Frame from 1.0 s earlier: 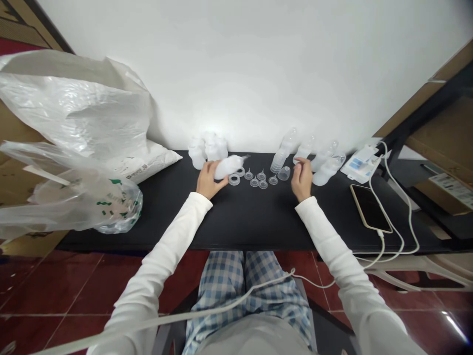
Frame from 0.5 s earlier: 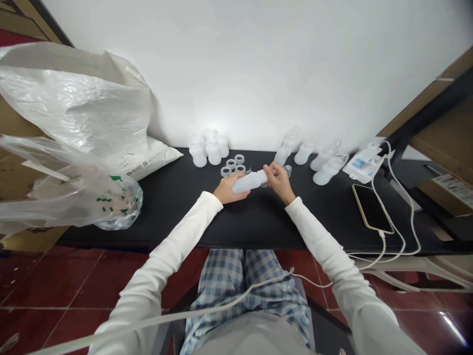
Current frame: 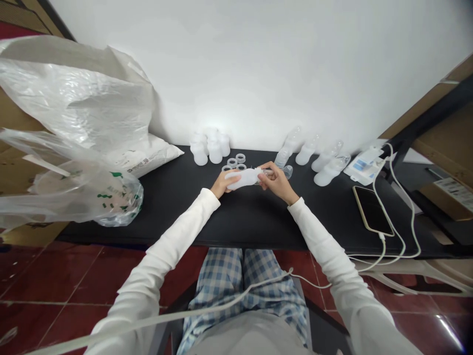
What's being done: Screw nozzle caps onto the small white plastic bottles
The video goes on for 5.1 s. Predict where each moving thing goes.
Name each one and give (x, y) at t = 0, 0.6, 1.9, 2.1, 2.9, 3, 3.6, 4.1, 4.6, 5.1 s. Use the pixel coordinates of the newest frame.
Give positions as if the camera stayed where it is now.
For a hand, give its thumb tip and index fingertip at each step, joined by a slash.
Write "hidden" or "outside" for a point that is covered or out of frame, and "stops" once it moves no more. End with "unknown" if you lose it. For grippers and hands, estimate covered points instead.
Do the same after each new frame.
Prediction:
white plastic bottle: (239, 178) (240, 177) (203, 157) (206, 160) stops
white plastic bottle: (327, 174) (327, 174) (327, 174) (327, 174) (327, 174) (327, 174) (327, 174) (325, 177) (328, 170) (249, 169)
white plastic screw ring: (255, 176) (259, 172) (282, 160) (278, 162) (250, 180) (250, 183) (245, 182) stops
clear nozzle tip: hidden hidden (287, 164) (283, 166) (253, 175) (253, 177) (266, 156) hidden hidden hidden
clear dome cap: (264, 176) (267, 172) (289, 166) (285, 168) hidden hidden hidden hidden hidden hidden
white plastic screw ring: (338, 163) (338, 163) (338, 163) (338, 163) (338, 163) (338, 163) (338, 163) (339, 162) (344, 166) (264, 162)
clear dome cap: (344, 159) (344, 159) (344, 159) (344, 159) (344, 159) (344, 159) (344, 159) (349, 160) (355, 162) (313, 166)
left hand: (243, 176)/(244, 176) (243, 179)/(242, 170) (214, 167)/(204, 161) (214, 170)/(206, 167) unknown
right hand: (257, 175)/(257, 171) (271, 161)/(258, 177) (277, 160)/(286, 152) (274, 162)/(282, 157) (250, 171)/(257, 180) (249, 179)/(259, 186) (267, 157)/(265, 155) (333, 156)/(336, 152) (342, 154)/(346, 156) (270, 145)/(265, 155)

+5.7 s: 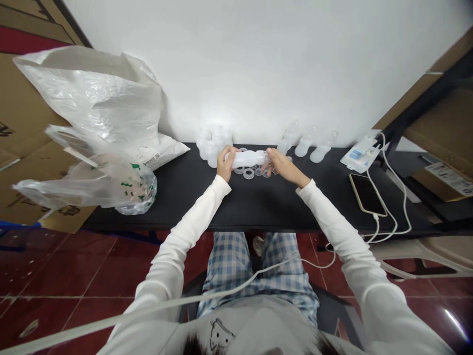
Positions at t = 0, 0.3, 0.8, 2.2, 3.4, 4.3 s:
white plastic bottle: (244, 159) (225, 166) (211, 163) (215, 157) stops
white plastic screw ring: (260, 158) (271, 156) (271, 149) (255, 161) (256, 158) (258, 162)
clear dome cap: (268, 159) (279, 158) (278, 154) (260, 164) (263, 162) (265, 163)
left hand: (235, 146)/(238, 154) (222, 152)/(229, 170) (221, 172)/(209, 165) (253, 158)/(245, 165) (255, 155)/(248, 164) (257, 160)/(251, 166)
right hand: (267, 148)/(263, 155) (277, 165)/(273, 159) (269, 155)/(273, 145) (255, 169)/(252, 162) (255, 166)/(255, 160) (260, 158)/(263, 164)

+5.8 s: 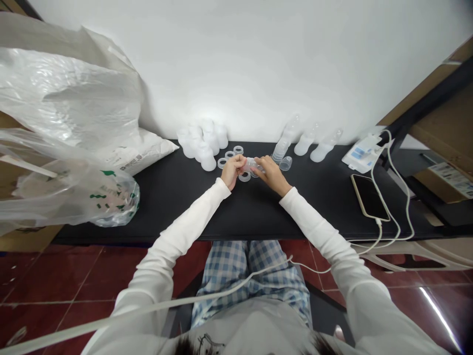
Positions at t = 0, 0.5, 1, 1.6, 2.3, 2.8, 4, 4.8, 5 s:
white plastic screw ring: (250, 165) (256, 162) (251, 166) (248, 159) (249, 167) (258, 154) (262, 156) (256, 158) (259, 152)
clear dome cap: (257, 167) (263, 164) (259, 168) (257, 161) (256, 169) (265, 154) (268, 157) (265, 158) (266, 152)
left hand: (249, 159)/(241, 165) (260, 168)/(254, 171) (251, 163)/(241, 167) (247, 154)/(242, 162) (251, 165)/(240, 167) (259, 162)/(255, 161) (266, 159)/(259, 161) (256, 151)/(253, 159) (261, 155)/(255, 158)
right hand: (250, 170)/(250, 164) (267, 151)/(266, 162) (249, 169)/(257, 170) (253, 164)/(253, 157) (249, 175)/(251, 170) (263, 144)/(266, 152) (269, 145)/(269, 156) (259, 153)/(265, 158) (267, 140)/(271, 152)

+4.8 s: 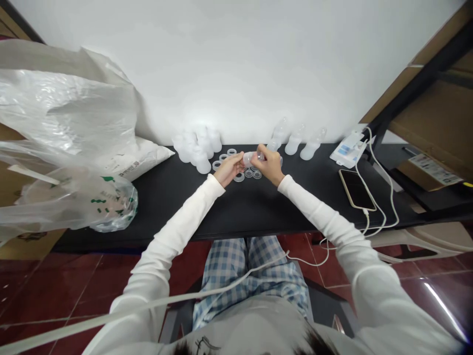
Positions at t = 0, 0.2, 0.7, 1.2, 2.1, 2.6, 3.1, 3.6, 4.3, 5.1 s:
white plastic screw ring: (248, 159) (251, 152) (249, 165) (249, 158) (250, 154) (246, 176) (242, 162) (234, 164) (248, 161) (245, 172)
clear dome cap: (256, 158) (257, 152) (255, 167) hidden hidden hidden (251, 161) (268, 152) hidden hidden
clear nozzle tip: hidden hidden hidden hidden hidden hidden (249, 161) (236, 164) (254, 164) (248, 173)
left hand: (247, 152)/(246, 159) (252, 155)/(248, 159) (248, 164)/(241, 168) (248, 161)/(246, 165) (256, 154)/(249, 160) (253, 168)/(247, 171) (242, 153)/(239, 165) (236, 154)/(232, 164) (247, 159)/(244, 165) (249, 162)/(247, 170)
right hand: (251, 153)/(257, 158) (257, 141)/(262, 152) (252, 165)/(261, 169) (257, 150)/(260, 161) (256, 140)/(258, 155) (246, 180)/(252, 176) (242, 159)/(247, 156) (274, 160)/(267, 158) (257, 166)/(258, 159) (247, 175)/(253, 179)

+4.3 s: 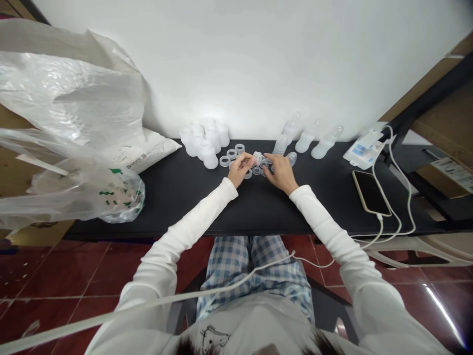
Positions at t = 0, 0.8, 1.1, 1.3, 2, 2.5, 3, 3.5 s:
white plastic bottle: (321, 149) (321, 149) (321, 149) (321, 149) (321, 149) (322, 149) (271, 158) (246, 166)
white plastic screw ring: (257, 159) (253, 169) (235, 167) (224, 166) stops
clear nozzle tip: (263, 161) (256, 170) (257, 170) (266, 163) hidden hidden hidden hidden
nozzle cap with clear cover: (336, 133) (336, 133) (336, 133) (336, 133) (336, 133) (336, 134) (293, 149) (274, 160)
right hand: (266, 163)/(266, 156) (254, 173)/(261, 176) (257, 170)/(261, 174) (265, 163)/(269, 161) (271, 137)/(271, 133) (329, 135)/(335, 125) (298, 129)/(301, 142) (276, 166)/(276, 158)

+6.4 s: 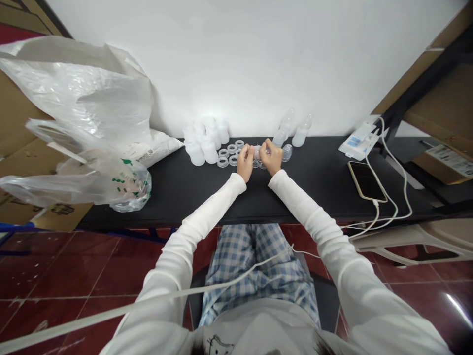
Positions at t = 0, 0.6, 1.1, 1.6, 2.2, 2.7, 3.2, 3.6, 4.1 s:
nozzle cap with clear cover: (256, 152) (260, 150) (252, 154) (260, 151) (256, 159) (260, 144) (258, 157) (267, 148) (255, 159)
left hand: (253, 143)/(251, 157) (259, 143)/(257, 151) (252, 147)/(248, 156) (260, 153)/(256, 157) (252, 154)/(246, 157) (261, 136)/(255, 145) (255, 155)/(246, 154) (271, 146)/(265, 153) (257, 156)/(250, 155)
right hand: (259, 142)/(260, 152) (260, 141)/(263, 143) (257, 142)/(262, 150) (266, 138)/(269, 148) (250, 159)/(261, 161) unknown

